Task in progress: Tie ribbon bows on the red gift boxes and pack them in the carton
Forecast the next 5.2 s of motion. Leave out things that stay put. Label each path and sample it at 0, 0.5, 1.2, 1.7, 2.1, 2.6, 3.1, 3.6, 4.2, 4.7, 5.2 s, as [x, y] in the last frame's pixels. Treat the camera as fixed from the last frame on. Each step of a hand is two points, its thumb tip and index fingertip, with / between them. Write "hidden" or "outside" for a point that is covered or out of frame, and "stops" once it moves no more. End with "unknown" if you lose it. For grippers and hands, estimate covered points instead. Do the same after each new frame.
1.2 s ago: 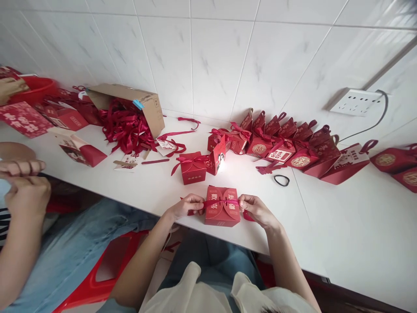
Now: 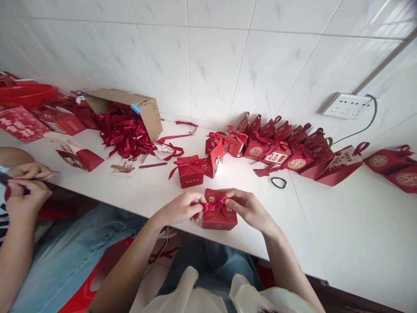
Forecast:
left hand: [206, 208]/[203, 212] [205, 200]/[210, 207] [225, 193]/[230, 201] [217, 192]/[219, 195] [218, 202]/[219, 205] [220, 200]/[216, 204] [221, 198]/[215, 204] [221, 198]/[213, 208] [221, 198]/[218, 207] [222, 199]/[219, 208] [217, 195]/[212, 208]
right hand: [225, 199]/[221, 202] [223, 198]/[216, 199] [221, 199]/[223, 184] [221, 198]/[228, 180] [226, 199]/[228, 191] [225, 199]/[228, 199] [225, 202]/[224, 195] [227, 206]/[223, 206] [225, 204]/[220, 207] [225, 204]/[222, 207] [231, 204]/[228, 207]

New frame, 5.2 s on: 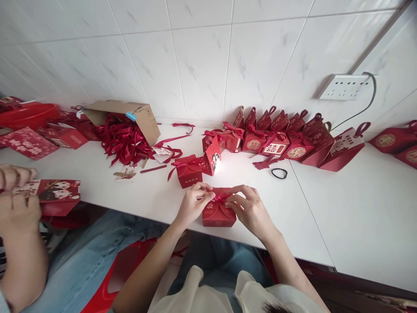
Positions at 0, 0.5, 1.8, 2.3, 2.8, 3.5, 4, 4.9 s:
left hand: [215, 192]/[212, 205] [210, 201]/[209, 204] [207, 206]/[206, 209] [208, 208]/[212, 203] [208, 209]/[217, 203] [208, 209]/[219, 202] [210, 209]/[219, 195] [207, 199]/[201, 209]
right hand: [229, 200]/[227, 203] [232, 203]/[234, 206] [220, 184]/[223, 185] [206, 192]/[204, 192] [227, 177]/[228, 182] [218, 180]/[218, 182] [227, 208]/[234, 211] [230, 199]/[236, 211]

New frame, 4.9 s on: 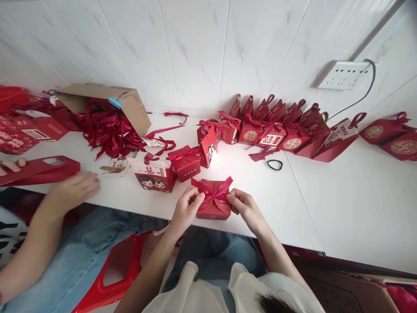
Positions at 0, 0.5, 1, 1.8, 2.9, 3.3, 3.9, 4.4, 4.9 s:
left hand: [203, 193]/[197, 204] [202, 193]/[196, 205] [203, 196]/[204, 200] [205, 199]/[220, 193] [206, 199]/[219, 189] [205, 198]/[219, 189] [205, 198]/[218, 188] [199, 195]/[196, 192] [200, 195]/[198, 198]
right hand: [227, 193]/[233, 204] [232, 192]/[239, 202] [203, 188]/[205, 190] [233, 185]/[233, 196] [228, 200]/[227, 203] [241, 202]/[230, 202] [225, 195]/[238, 209] [227, 194]/[234, 206] [226, 194]/[231, 202]

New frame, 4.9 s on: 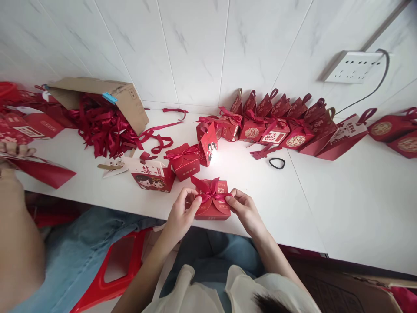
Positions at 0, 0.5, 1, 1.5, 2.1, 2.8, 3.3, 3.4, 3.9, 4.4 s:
red square gift box with ribbon: [212, 200] [212, 201] [213, 200] [212, 200] [212, 202] [236, 195] [245, 197] [245, 196] [250, 197] [242, 196]
left hand: [199, 196]/[197, 199] [200, 200]/[192, 211] [201, 195]/[191, 208] [196, 196]/[189, 208] [196, 198]/[189, 208] [218, 190]/[217, 191] [222, 194]/[216, 204] [226, 190]/[222, 191] [247, 191]/[253, 193] [220, 180]/[219, 187]
right hand: [227, 195]/[232, 203] [225, 201]/[231, 205] [226, 197]/[231, 204] [229, 193]/[232, 202] [229, 192]/[233, 203] [253, 212]/[262, 188] [255, 215]/[257, 182] [270, 200]/[258, 192] [253, 213]/[252, 227] [277, 206]/[271, 197]

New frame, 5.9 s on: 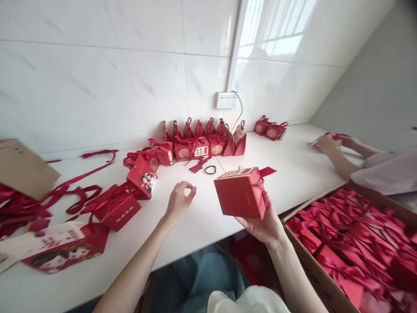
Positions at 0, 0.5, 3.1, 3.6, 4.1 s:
red square gift box with ribbon: [240, 194] [298, 234] hidden [413, 288] hidden
right hand: [262, 191]/[238, 187] [300, 240]/[312, 217] unknown

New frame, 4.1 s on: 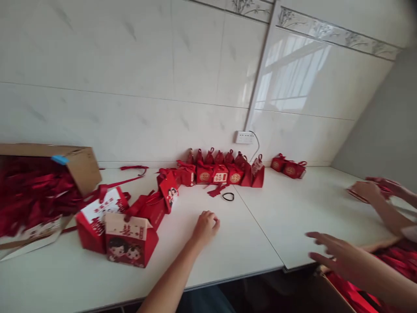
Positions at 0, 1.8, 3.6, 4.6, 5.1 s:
red ribboned box with gold emblem: [169, 176] [169, 176] [169, 176] [224, 223] [294, 188]
left hand: [218, 221]/[219, 223] [136, 250]/[137, 250] [135, 252]/[136, 255] unknown
right hand: [285, 239]/[287, 229] [190, 199]/[195, 200] [203, 193]/[200, 188] [230, 238]/[229, 212] [296, 190]/[298, 180]

